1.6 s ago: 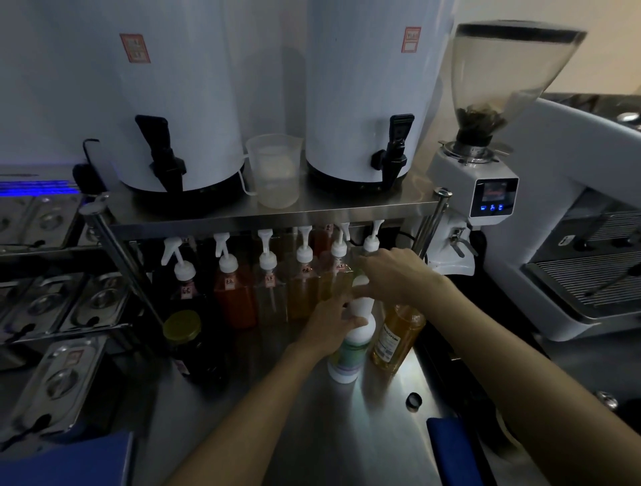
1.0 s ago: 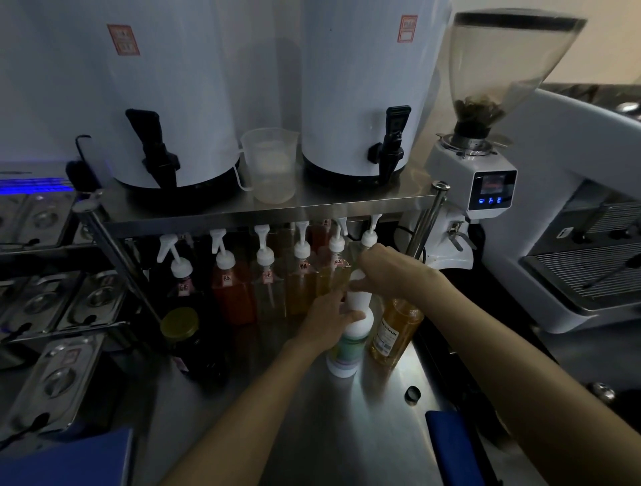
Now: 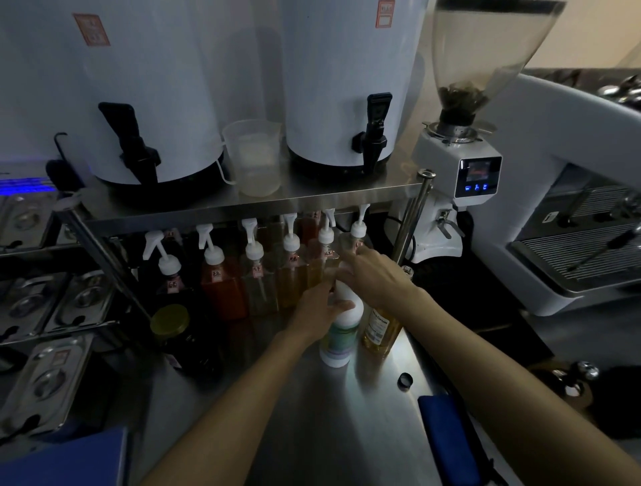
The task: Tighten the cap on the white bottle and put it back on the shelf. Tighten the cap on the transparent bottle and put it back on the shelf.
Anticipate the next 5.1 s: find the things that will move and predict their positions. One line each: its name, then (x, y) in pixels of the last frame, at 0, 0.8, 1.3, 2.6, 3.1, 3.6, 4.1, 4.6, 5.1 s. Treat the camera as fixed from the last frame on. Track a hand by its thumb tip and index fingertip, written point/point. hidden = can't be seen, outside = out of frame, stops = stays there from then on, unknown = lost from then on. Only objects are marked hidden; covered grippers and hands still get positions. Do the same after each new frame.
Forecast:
white plastic bottle with green label: (342, 327) (343, 313) (338, 313) (233, 313) (223, 308) (216, 303) stops
left hand: (354, 300)/(346, 280) (352, 344)/(334, 310) (348, 347)/(330, 313) (245, 347)/(225, 318) (226, 345)/(227, 358) (190, 376)/(195, 373) (200, 376)/(205, 371) (307, 363)/(310, 363) (333, 385)/(333, 385)
right hand: (334, 268)/(335, 258) (339, 354)/(351, 316) (337, 347)/(346, 312) (236, 352)/(250, 313) (229, 348)/(242, 316) (221, 343)/(234, 312) (229, 350)/(243, 321) (346, 365)/(347, 354) (406, 391)/(396, 380)

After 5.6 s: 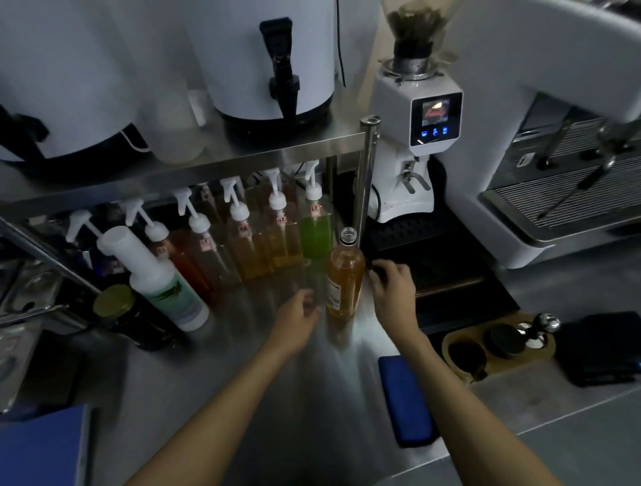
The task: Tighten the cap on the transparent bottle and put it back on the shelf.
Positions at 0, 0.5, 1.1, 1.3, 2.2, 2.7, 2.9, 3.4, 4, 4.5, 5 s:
small black bottle cap: (378, 271) (354, 229) (350, 228) (350, 229) (348, 233) (347, 232) (347, 231) (347, 230) (347, 234) stops
left hand: (320, 308)/(312, 293) (358, 260)/(353, 243) (356, 258)/(356, 240) (357, 259)/(354, 244) (358, 259)/(351, 245) (357, 258)/(352, 246) (358, 259)/(358, 235) (357, 258)/(350, 238) (354, 259)/(354, 246) (343, 296)/(331, 262) (343, 293)/(339, 272)
right hand: (372, 273)/(373, 264) (349, 238)/(349, 222) (341, 233)/(354, 230) (326, 229)/(360, 234) (348, 242)/(343, 233) (344, 238)/(347, 230) (334, 226)/(355, 225) (340, 233)/(350, 226) (336, 229)/(352, 228) (350, 297)/(354, 267) (343, 295)/(349, 270)

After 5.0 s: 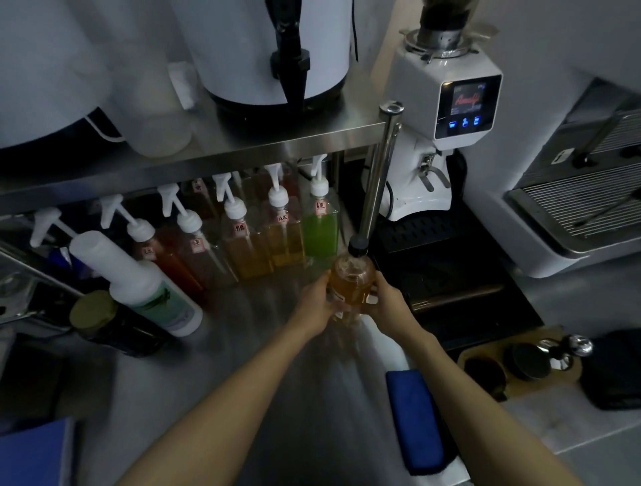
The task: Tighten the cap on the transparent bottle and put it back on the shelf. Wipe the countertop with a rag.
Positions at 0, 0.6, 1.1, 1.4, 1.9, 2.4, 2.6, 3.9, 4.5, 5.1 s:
transparent bottle of amber syrup: (352, 282) (273, 285) (216, 280) (209, 277) (212, 278) (209, 278) (206, 278) (201, 286) stops
small black bottle cap: (358, 245) (263, 254) (194, 247) (185, 241) (185, 241) (184, 243) (180, 244) (169, 250) stops
blue rag with black edging: (419, 421) hidden hidden hidden hidden hidden hidden hidden (430, 450) (433, 446)
left hand: (351, 305)/(347, 281) (273, 307)/(269, 284) (221, 295)/(206, 275) (215, 294)/(204, 282) (192, 317)/(193, 317) (190, 327)/(187, 317) (191, 327)/(187, 317) (248, 343)/(248, 338) (385, 400)/(384, 381) (406, 430)/(398, 401)
right hand: (351, 307)/(358, 278) (278, 306)/(281, 274) (225, 299)/(223, 282) (220, 296)/(220, 288) (210, 318)/(221, 279) (195, 308)/(223, 271) (193, 308)/(218, 271) (269, 340)/(281, 318) (417, 420)/(424, 398) (437, 424)/(438, 406)

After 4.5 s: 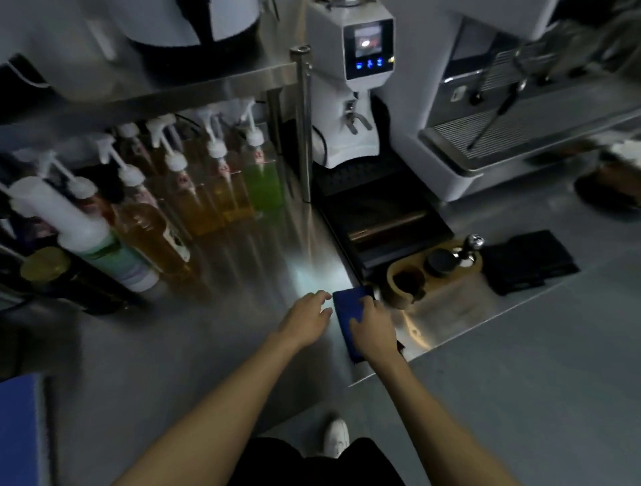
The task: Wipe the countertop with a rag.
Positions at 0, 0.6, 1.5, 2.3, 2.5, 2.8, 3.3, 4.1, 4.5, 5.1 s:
blue rag with black edging: (354, 319) (356, 322) (339, 326) (227, 330) (230, 330) (209, 335) (238, 353) (252, 365) (236, 329) (277, 334)
left hand: (328, 308)/(328, 296) (349, 331)/(344, 314) (314, 316)/(320, 305) (155, 350)/(155, 339) (152, 366)/(144, 347) (124, 381)/(111, 367) (123, 391)/(108, 375) (159, 381)/(150, 360) (136, 388)/(128, 368) (108, 431)/(92, 411)
right hand: (355, 318)/(361, 303) (373, 321)/(374, 309) (335, 326)/(334, 293) (228, 312)/(228, 295) (207, 323)/(226, 297) (180, 331)/(199, 304) (215, 356)/(226, 327) (227, 363)/(241, 334) (209, 326)/(228, 301) (251, 331)/(269, 307)

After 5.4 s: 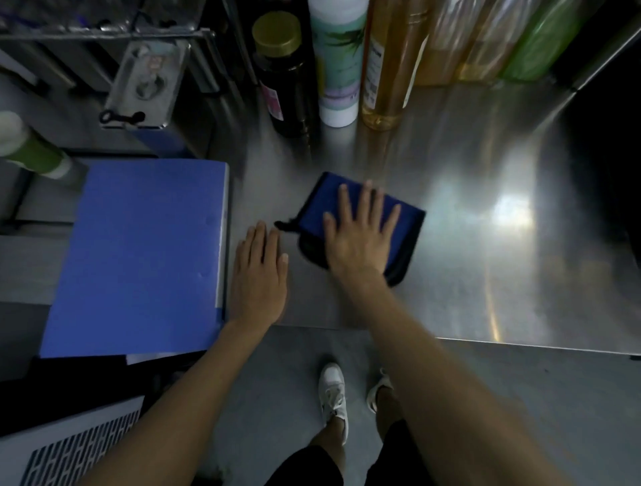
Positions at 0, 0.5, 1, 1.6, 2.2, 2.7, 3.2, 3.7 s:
blue rag with black edging: (359, 226) (498, 238) (377, 265) (381, 272) (416, 273) (407, 280) (544, 286) (616, 277)
left hand: (280, 255)/(267, 229) (279, 254)/(267, 230) (279, 251)/(271, 230) (340, 266)/(324, 251) (427, 305)/(422, 288) (404, 266)/(389, 247) (551, 263)/(550, 244) (600, 260)/(586, 235)
right hand: (332, 215)/(350, 189) (475, 216)/(503, 200) (353, 251)/(368, 223) (357, 233)/(345, 219) (461, 253)/(439, 246) (424, 268)/(441, 256) (582, 258)/(551, 260) outside

